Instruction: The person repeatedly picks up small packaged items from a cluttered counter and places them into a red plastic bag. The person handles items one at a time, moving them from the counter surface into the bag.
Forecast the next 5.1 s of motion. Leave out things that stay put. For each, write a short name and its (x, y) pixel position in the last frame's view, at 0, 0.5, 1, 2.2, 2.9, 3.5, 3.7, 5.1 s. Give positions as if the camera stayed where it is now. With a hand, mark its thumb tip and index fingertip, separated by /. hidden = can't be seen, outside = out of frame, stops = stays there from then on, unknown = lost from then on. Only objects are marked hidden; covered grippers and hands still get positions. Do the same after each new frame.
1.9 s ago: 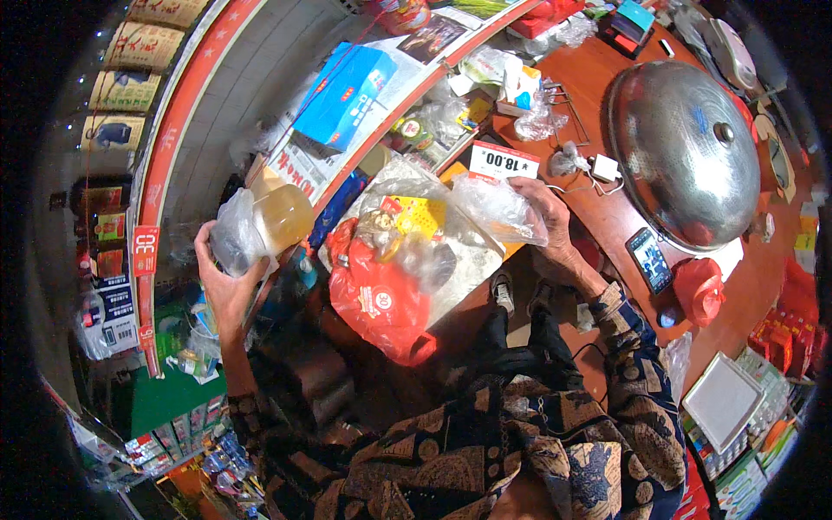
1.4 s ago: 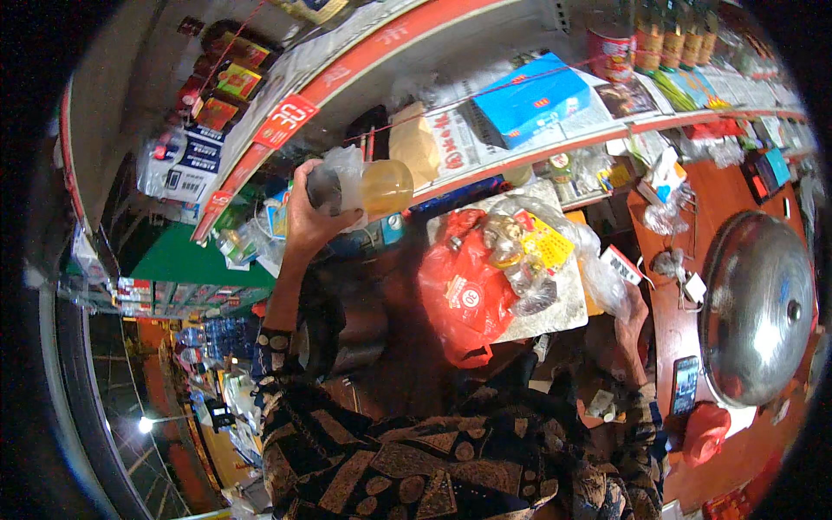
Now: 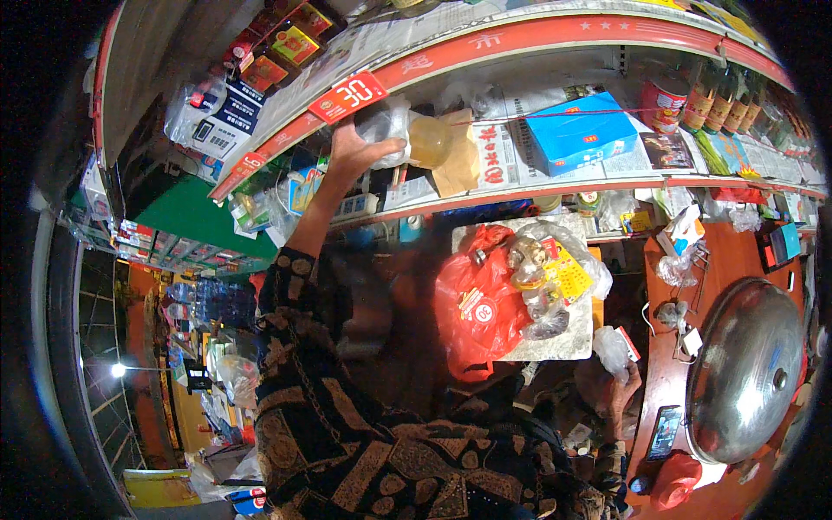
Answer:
plastic-wrapped jar of yellow liquid: (406, 136) (371, 206) (253, 382) (293, 437) (288, 422) stops
red and white 18.00 price card: (628, 344) (634, 333) hidden hidden hidden (662, 338) (640, 334) (638, 333)
clear empty plastic bag: (611, 352) (622, 342) (630, 322) (650, 301) (642, 313) (631, 319) (611, 352) (605, 355)
left hand: (400, 141)/(383, 108) (365, 207)/(346, 150) (252, 393)/(211, 349) (301, 432)/(278, 435) (298, 412)/(275, 421) (280, 405)/(269, 404) (346, 378)/(345, 372) (604, 344)/(608, 325)
right hand: (617, 368)/(621, 359) (624, 359)/(628, 349) (640, 337)/(644, 328) (674, 266)/(684, 253) (668, 277)/(677, 261) (651, 355)/(663, 339) (614, 374)/(636, 354) (651, 338)/(643, 340)

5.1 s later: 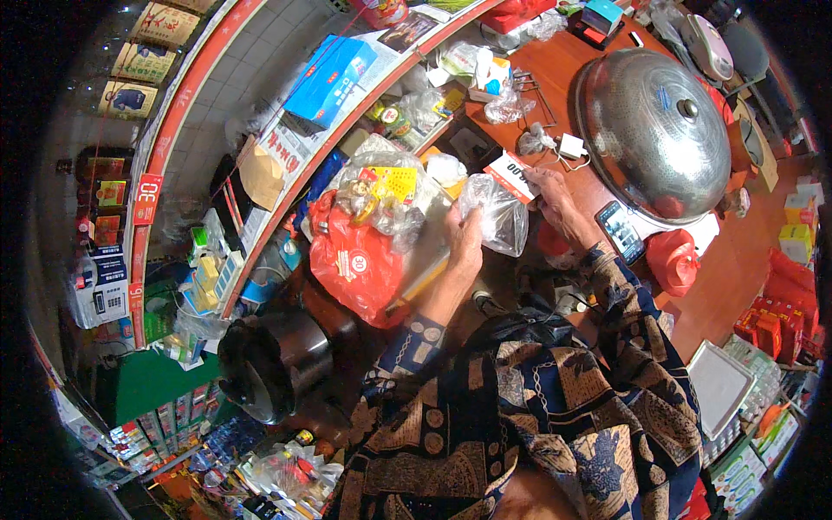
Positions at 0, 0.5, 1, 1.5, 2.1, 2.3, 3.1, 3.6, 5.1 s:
red and white 18.00 price card: (512, 175) (521, 173) (525, 166) (531, 172) (547, 200) (548, 202) (548, 204) (538, 194) (537, 238)
clear empty plastic bag: (495, 213) (499, 206) (506, 187) (511, 215) (516, 232) (517, 235) (510, 238) (511, 239) (506, 289)
left hand: (480, 205)/(474, 189) (477, 200)/(465, 185) (530, 207)/(508, 171) (504, 182)/(510, 184) (512, 194)/(510, 187) (508, 203)/(508, 191) (505, 208)/(502, 197) (517, 230)/(513, 217) (512, 267)/(527, 270)
right hand: (527, 170)/(523, 177) (534, 164)/(526, 168) (540, 164)/(535, 171) (542, 173)/(536, 168) (540, 170)/(540, 182) (541, 173)/(540, 184) (545, 173)/(544, 185) (537, 173)/(542, 172) (552, 251)/(562, 272)

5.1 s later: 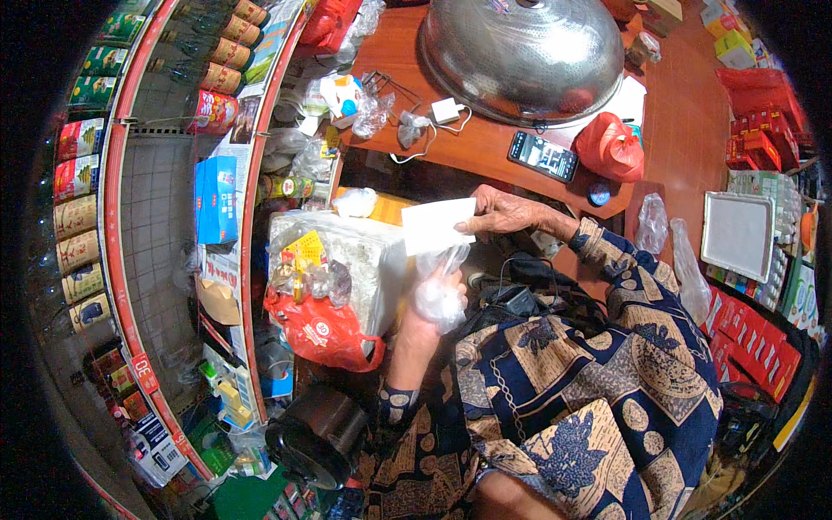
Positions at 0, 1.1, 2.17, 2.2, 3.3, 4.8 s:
red and white 18.00 price card: (438, 225) (463, 184) (461, 210) (460, 211) (432, 168) (401, 210)
clear empty plastic bag: (439, 286) (444, 277) (431, 302) (430, 303) (412, 289) (423, 289)
left hand: (438, 261)/(453, 255) (433, 273)/(440, 261) (421, 283)/(431, 275) (420, 284)/(431, 277) (404, 290)/(385, 261) (407, 293)/(401, 298)
right hand: (457, 229)/(485, 238) (479, 195)/(504, 201) (481, 201)/(503, 215) (481, 203)/(504, 216) (460, 169)/(469, 181) (430, 205)/(445, 214)

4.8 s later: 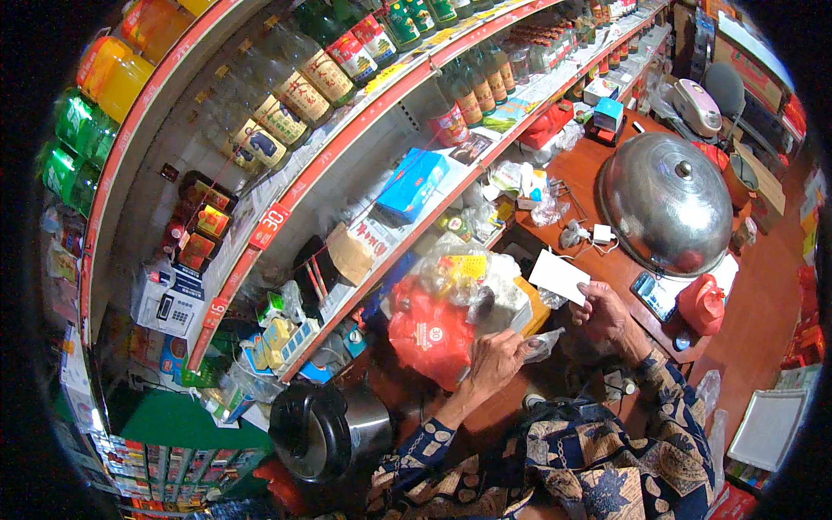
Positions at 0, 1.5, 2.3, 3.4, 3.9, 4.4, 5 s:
red and white 18.00 price card: (560, 277) (510, 300) (460, 185) (434, 90) hidden hidden hidden
clear empty plastic bag: (539, 344) (472, 353) (469, 351) (457, 370) (446, 360) (456, 311) (472, 315)
left hand: (527, 340)/(517, 343) (479, 316)/(480, 311) (459, 324)/(458, 319) (451, 353)/(455, 348) (437, 345)/(439, 337) (443, 299)/(443, 292) (435, 323)/(437, 315)
right hand: (582, 283)/(587, 296) (555, 292)/(552, 313) (475, 197)/(478, 206) (429, 118)/(431, 123) (415, 180)/(415, 188) (465, 296)/(464, 299) (495, 275)/(494, 286)

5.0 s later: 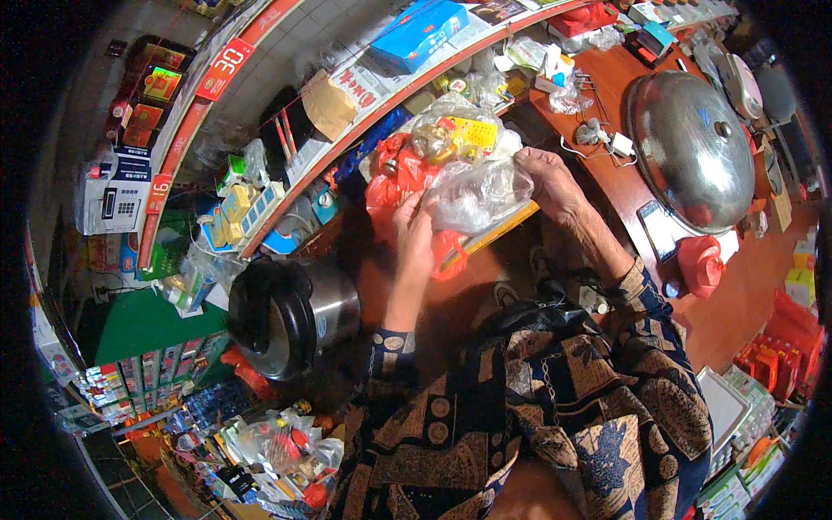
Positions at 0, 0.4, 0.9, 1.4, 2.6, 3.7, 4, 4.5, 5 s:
clear empty plastic bag: (478, 195) (497, 228) (519, 233) (529, 268) (535, 265) (522, 284) (520, 282) (530, 274) (567, 275)
left hand: (430, 196)/(432, 187) (476, 210)/(480, 199) (473, 216)/(480, 205) (491, 206)/(526, 214) (507, 279)/(520, 253) (505, 310)/(510, 309) (482, 275)/(496, 269) (494, 263)/(501, 258) (479, 186)/(465, 164)
right hand: (517, 154)/(513, 166) (504, 218)/(499, 211) (558, 210)/(548, 215) (563, 259)/(543, 253) (583, 232)/(562, 222) (546, 243)/(531, 243) (549, 253)/(532, 253) (557, 250)/(543, 250) (591, 250)/(580, 249)

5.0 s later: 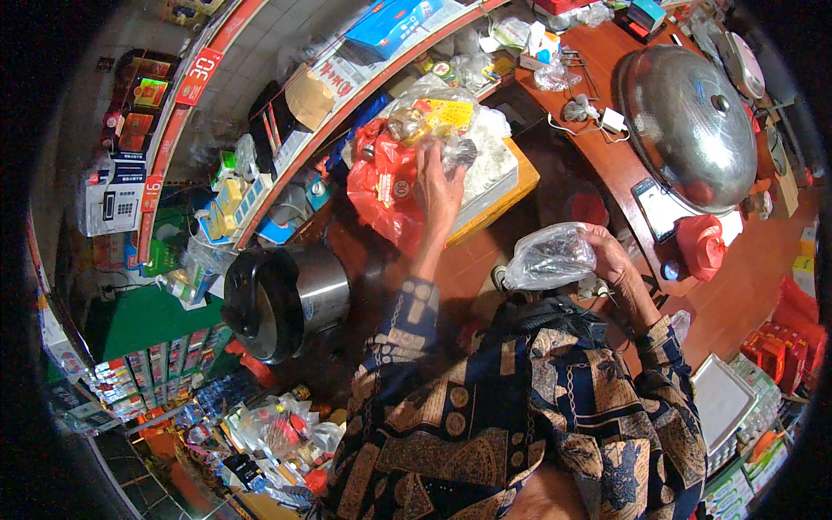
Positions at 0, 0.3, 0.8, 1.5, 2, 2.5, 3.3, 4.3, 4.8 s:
clear empty plastic bag: (553, 257) (561, 253) (559, 251) (574, 241) (586, 239) (484, 193) (437, 105) (366, 82) (339, 89)
small clear bag with dark contents: (458, 155) (460, 155) (450, 162) (445, 166) (376, 148) (279, 95) hidden (281, 83) (287, 79)
left hand: (456, 167)/(440, 145) (456, 170)/(449, 156) (445, 163)/(439, 156) (446, 169)/(436, 153) (370, 147)/(362, 134) (261, 101)/(266, 93) (285, 75)/(277, 70) (280, 67)/(272, 65) (278, 73)/(269, 67)
right hand: (578, 230)/(566, 230) (588, 227)/(576, 227) (588, 224)/(575, 223) (603, 215)/(590, 214) (604, 188)/(602, 211) (466, 151)/(472, 160) (401, 79)/(406, 83) (335, 57)/(338, 57) (291, 77)/(304, 61)

